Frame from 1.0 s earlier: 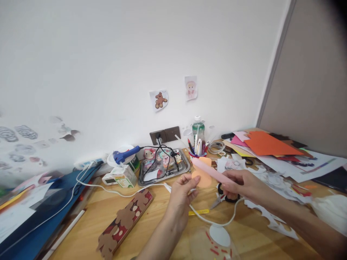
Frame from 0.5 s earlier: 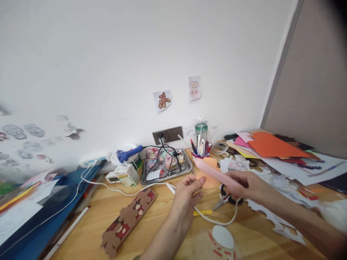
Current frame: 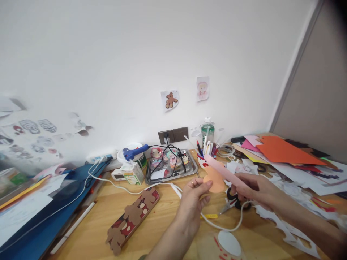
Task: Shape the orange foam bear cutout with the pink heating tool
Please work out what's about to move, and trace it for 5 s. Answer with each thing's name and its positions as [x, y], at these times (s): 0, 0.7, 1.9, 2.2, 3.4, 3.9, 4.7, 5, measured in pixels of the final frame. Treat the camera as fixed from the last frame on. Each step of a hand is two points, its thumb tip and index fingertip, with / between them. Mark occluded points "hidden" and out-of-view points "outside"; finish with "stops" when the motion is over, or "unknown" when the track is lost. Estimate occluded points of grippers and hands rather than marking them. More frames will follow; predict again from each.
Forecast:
orange foam bear cutout: [215, 177] [218, 178] [212, 171] [218, 178] [210, 177] [210, 178] [208, 177] [204, 174]
pink heating tool (mini flat iron): [229, 176] [233, 173] [243, 164] [232, 179] [244, 165] [237, 176] [232, 180] [240, 166]
left hand: [211, 181]/[207, 184] [213, 183]/[208, 186] [207, 179]/[204, 181] [213, 182]/[207, 185] [212, 179]/[206, 177] [212, 179]/[208, 176] [214, 181]/[209, 176] [209, 178]/[205, 174]
right hand: [236, 188]/[235, 192] [238, 182]/[234, 185] [245, 171]/[245, 180] [243, 191]/[242, 194] [252, 174]/[248, 180] [248, 185]/[246, 191] [239, 189]/[235, 193] [245, 178]/[243, 184]

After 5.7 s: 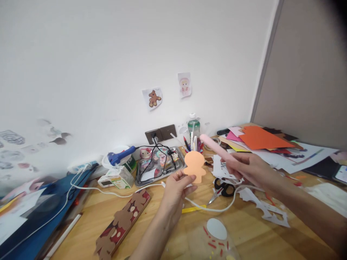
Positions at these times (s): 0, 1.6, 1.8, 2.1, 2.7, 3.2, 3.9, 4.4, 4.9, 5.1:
orange foam bear cutout: [194, 167] [187, 174] [182, 181] [179, 186] [187, 192] [198, 202] [199, 205] stops
pink heating tool (mini flat iron): [223, 153] [225, 156] [217, 170] [212, 185] [212, 203] [208, 211] [211, 215] [215, 211] [216, 204] [217, 199]
left hand: [197, 175]/[193, 172] [185, 187]/[181, 183] [182, 195]/[178, 191] [179, 204]/[175, 198] [184, 212]/[181, 207] [192, 225]/[190, 220] [195, 228]/[190, 224] stops
right hand: [227, 160]/[225, 167] [229, 169]/[221, 153] [224, 183]/[217, 161] [221, 200]/[215, 182] [224, 222]/[214, 198] [222, 228]/[214, 212] [226, 236]/[217, 216] [230, 232]/[218, 210] [232, 222]/[224, 210] [232, 219]/[224, 208]

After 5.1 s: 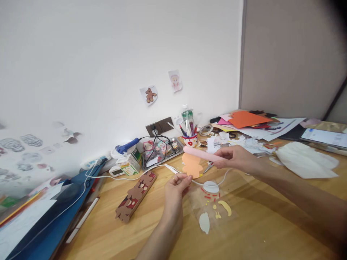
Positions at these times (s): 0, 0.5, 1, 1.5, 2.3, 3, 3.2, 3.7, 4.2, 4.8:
pink heating tool (mini flat iron): [205, 155] [205, 155] [205, 157] [203, 163] [203, 166] [201, 168] [202, 167] [204, 159] [207, 147] [201, 166]
right hand: [215, 163]/[211, 162] [214, 164]/[211, 162] [214, 166]/[211, 164] [213, 170]/[211, 167] [212, 174]/[210, 171] [211, 176]/[208, 171] [211, 174]/[208, 169] [213, 166]/[210, 164] [215, 158]/[209, 154] [210, 174]/[204, 160]

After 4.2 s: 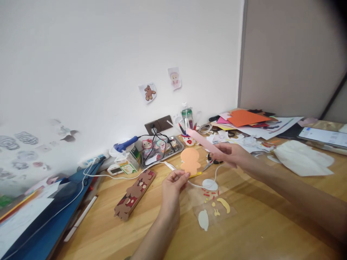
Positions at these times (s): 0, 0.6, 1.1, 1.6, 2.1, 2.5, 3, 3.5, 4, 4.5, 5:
pink heating tool (mini flat iron): [207, 145] [200, 165] [200, 167] [209, 146] [216, 141] [203, 161] [200, 165] [200, 164] [200, 163] [202, 156] [206, 149]
left hand: [190, 173]/[186, 174] [189, 173]/[186, 173] [190, 173]/[188, 170] [186, 171]/[183, 172] [184, 169]/[180, 169] [186, 171]/[183, 171] [190, 173]/[187, 173] [188, 172]/[186, 172] [187, 171]/[186, 171] [187, 170]/[185, 171] [184, 172]/[180, 171]
right hand: [215, 156]/[209, 152] [210, 172]/[204, 158] [209, 174]/[204, 164] [216, 153]/[212, 151] [227, 146]/[212, 150] [213, 170]/[203, 159] [209, 174]/[202, 165] [209, 171]/[205, 166] [208, 170]/[204, 165] [210, 163]/[207, 161] [214, 157]/[209, 153]

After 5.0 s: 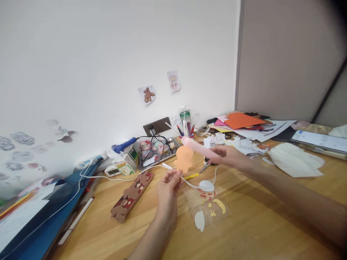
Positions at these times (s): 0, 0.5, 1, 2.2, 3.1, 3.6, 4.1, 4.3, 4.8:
orange foam bear cutout: [184, 159] [191, 161] [191, 162] [189, 163] [192, 162] [189, 163] stops
pink heating tool (mini flat iron): [203, 150] [197, 159] [200, 154] [199, 160] [197, 162] [209, 142] [195, 168] [196, 166] [202, 153]
left hand: [182, 172]/[178, 172] [187, 174]/[184, 175] stops
right hand: [211, 158]/[206, 154] [206, 166]/[203, 162] [208, 162]/[204, 159] [206, 165]/[204, 162] [205, 168]/[202, 164] [214, 149]/[210, 150] [204, 175]/[198, 168] [204, 173]/[200, 169] [209, 160]/[204, 157]

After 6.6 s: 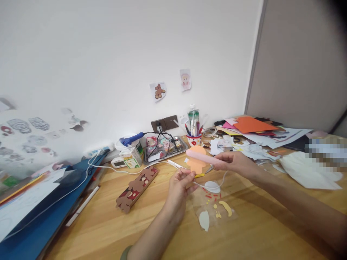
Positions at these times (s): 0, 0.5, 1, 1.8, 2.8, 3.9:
orange foam bear cutout: [197, 160] [198, 159] [194, 159] [190, 158] [188, 166] [190, 164]
pink heating tool (mini flat iron): [207, 159] [212, 150] [205, 166] [211, 155] [205, 171] [209, 167]
left hand: [195, 173]/[191, 174] [196, 174]/[191, 174] [193, 172]/[188, 173] [191, 172]/[187, 171] [183, 163]/[184, 161] [180, 161]/[183, 162]
right hand: [216, 165]/[211, 163] [220, 155]/[216, 155] [214, 172]/[209, 168] [218, 162]/[213, 160] [214, 177]/[211, 169] [220, 172]/[217, 166]

